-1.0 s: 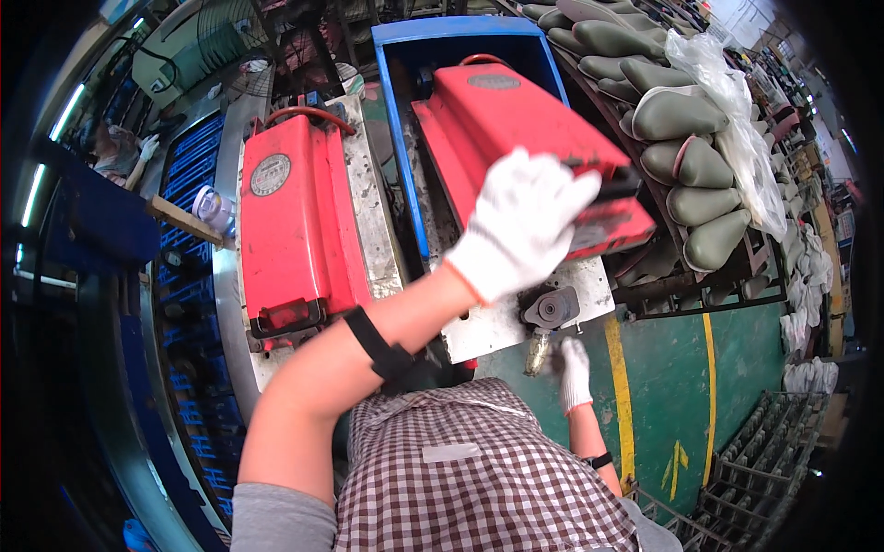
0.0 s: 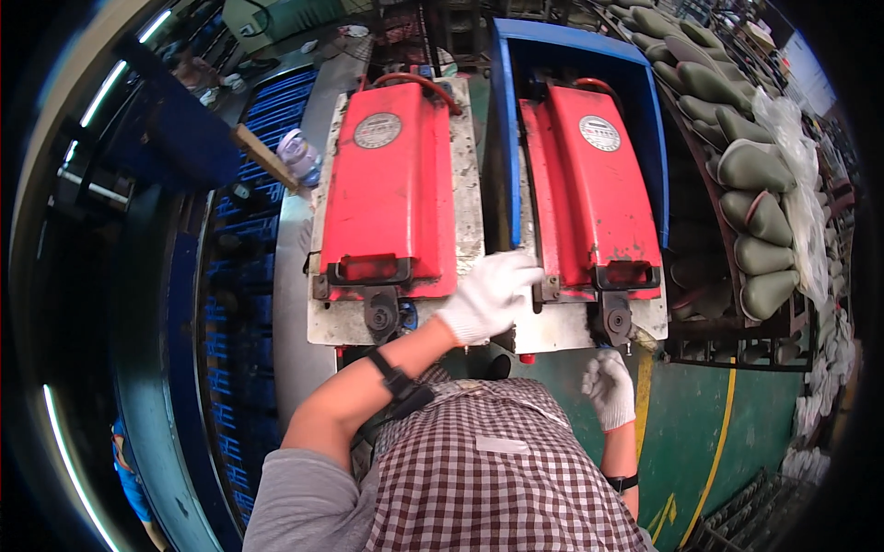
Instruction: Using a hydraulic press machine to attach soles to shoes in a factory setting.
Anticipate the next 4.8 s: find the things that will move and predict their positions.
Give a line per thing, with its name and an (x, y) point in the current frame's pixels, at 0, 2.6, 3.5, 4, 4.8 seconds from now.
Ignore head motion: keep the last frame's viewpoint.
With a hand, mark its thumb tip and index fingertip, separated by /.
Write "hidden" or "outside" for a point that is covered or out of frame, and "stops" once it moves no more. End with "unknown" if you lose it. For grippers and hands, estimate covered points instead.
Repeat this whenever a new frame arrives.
red press lid with black handle: (387, 186) (385, 201) hidden hidden (391, 226)
metal latch with taped lever: (383, 317) (404, 327) hidden hidden (376, 324)
left hand: (521, 296)/(540, 274) (430, 288)/(416, 270) unknown
right hand: (605, 361)/(601, 356) (427, 330)/(422, 317) (513, 362)/(518, 348) (483, 396)/(488, 388) (415, 407)/(418, 391)

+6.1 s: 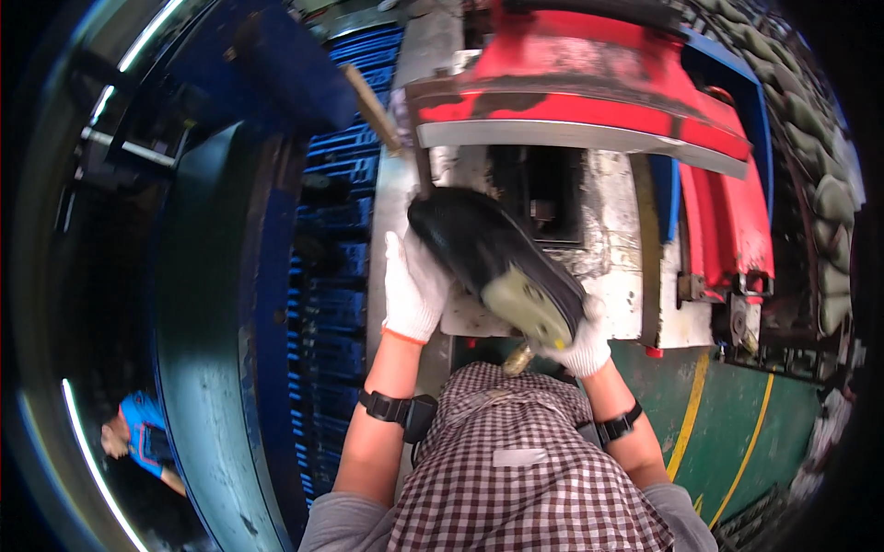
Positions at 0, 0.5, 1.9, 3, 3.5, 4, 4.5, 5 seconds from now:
red press lid with black handle: (725, 214) (725, 214) (725, 214) (749, 206) (750, 204) (760, 201) (762, 208) (769, 213)
metal latch with taped lever: (743, 323) (743, 323) (729, 317) (715, 316) stops
black shoe on a last: (497, 262) (443, 293) hidden hidden hidden hidden hidden hidden
left hand: (393, 233)/(430, 214) (397, 318)/(443, 288) (629, 317)/(651, 295) (737, 293)/(732, 282) (736, 291)/(731, 281) (739, 295)/(733, 286) (741, 293)/(735, 285) (738, 303)/(742, 291)
right hand: (589, 297)/(541, 268) (515, 333)/(492, 291) (744, 318)/(753, 312) (733, 306)/(726, 308) (733, 309)/(728, 314) (734, 311)/(729, 318) (732, 310)/(729, 317) (732, 310)/(732, 311)

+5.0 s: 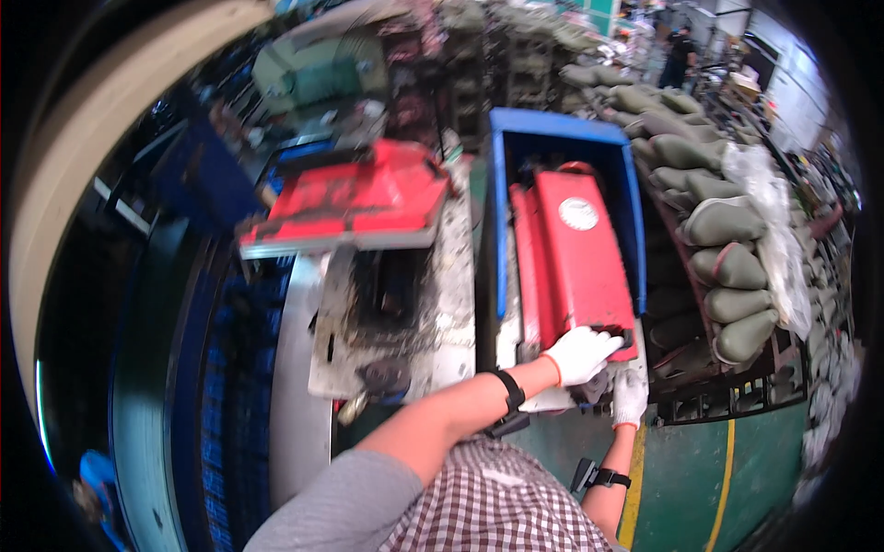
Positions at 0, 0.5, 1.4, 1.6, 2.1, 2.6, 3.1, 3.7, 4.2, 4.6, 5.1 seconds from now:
red press lid with black handle: (577, 262) (442, 273) (442, 273) (442, 273) (442, 273) (442, 273) (442, 273) (568, 267) (576, 259) (627, 236) (632, 158)
red press lid with black handle: (352, 200) (352, 200) (352, 200) (352, 200) (350, 198) (383, 252) (389, 256) stops
metal latch with taped lever: (599, 386) (614, 372) (619, 372) (579, 380) (579, 380) (579, 380) (579, 380) (579, 380) (589, 388) stops
metal latch with taped lever: (376, 384) (376, 384) (397, 383) (395, 382) (391, 378) (389, 380) (382, 379) (391, 375) stops
black shoe on a last: hidden hidden hidden hidden hidden hidden hidden hidden hidden (559, 325) (556, 297)
left hand: (600, 360)/(604, 348) (306, 390)/(303, 389) (372, 412)/(382, 414) (349, 397)/(358, 401) (374, 404)/(366, 393) (376, 405)/(369, 397) (390, 420)/(380, 435) (496, 388)/(507, 374) (582, 349)/(609, 331) (626, 248)/(657, 223) (467, 210)/(472, 192)
right hand: (618, 371)/(623, 373) (634, 362)/(635, 373) (646, 356)/(646, 358) (633, 286)/(639, 272) (354, 170)/(352, 144) (390, 319)/(383, 301) (397, 343)/(394, 330) (578, 347)/(581, 337) (575, 418)/(580, 411) (562, 320)/(583, 296) (588, 317)/(575, 305)

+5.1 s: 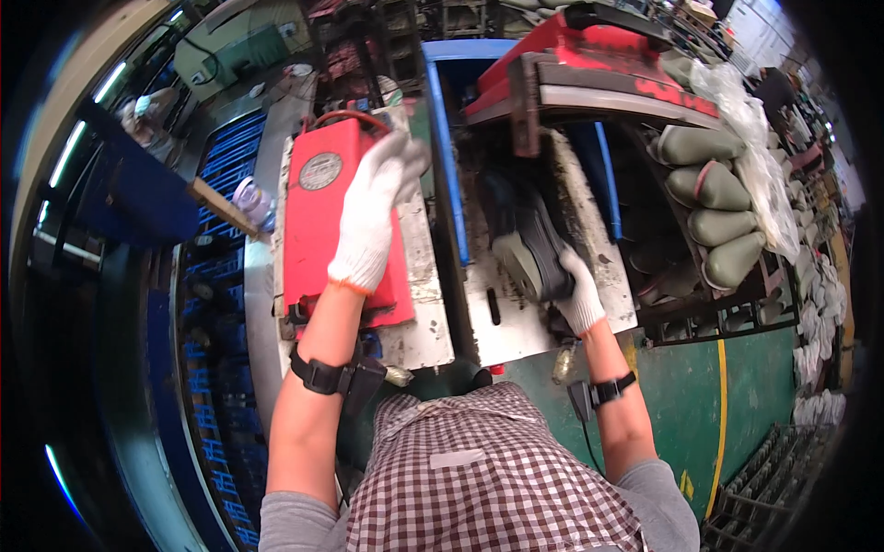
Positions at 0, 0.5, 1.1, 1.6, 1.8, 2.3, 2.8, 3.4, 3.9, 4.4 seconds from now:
black shoe on a last: (525, 235) (338, 358) (251, 390) (211, 370) (213, 358) stops
left hand: (398, 158)/(405, 135) (257, 334)/(283, 317) (238, 397)/(255, 377) (209, 366)/(198, 374) (231, 371)/(207, 372) (387, 465)/(382, 460) (385, 473)/(389, 477) (373, 454)/(375, 456) (377, 457)/(375, 457) (381, 454)/(378, 446)
right hand: (563, 254)/(547, 241) (429, 352)/(400, 339) (269, 391)/(279, 376) (405, 450)/(408, 441) (461, 450)/(475, 428) (501, 446)/(505, 447) (505, 375)/(521, 370) (513, 381)/(520, 372) (516, 369)/(519, 362) (433, 465)/(432, 460)

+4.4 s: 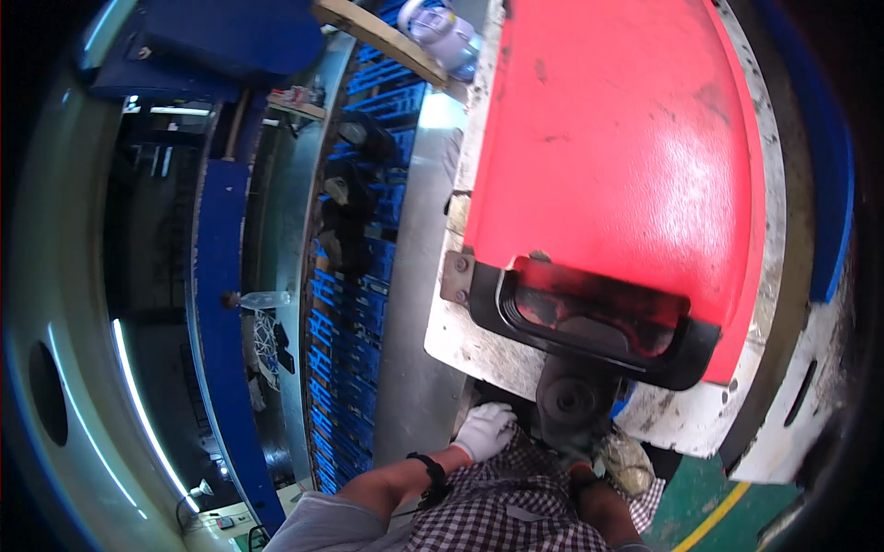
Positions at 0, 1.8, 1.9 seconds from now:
left hand: (511, 431)/(513, 417) (528, 457)/(551, 436) (514, 456)/(537, 435)
right hand: (556, 453)/(559, 443) (708, 388)/(687, 392) (720, 389)/(701, 392)

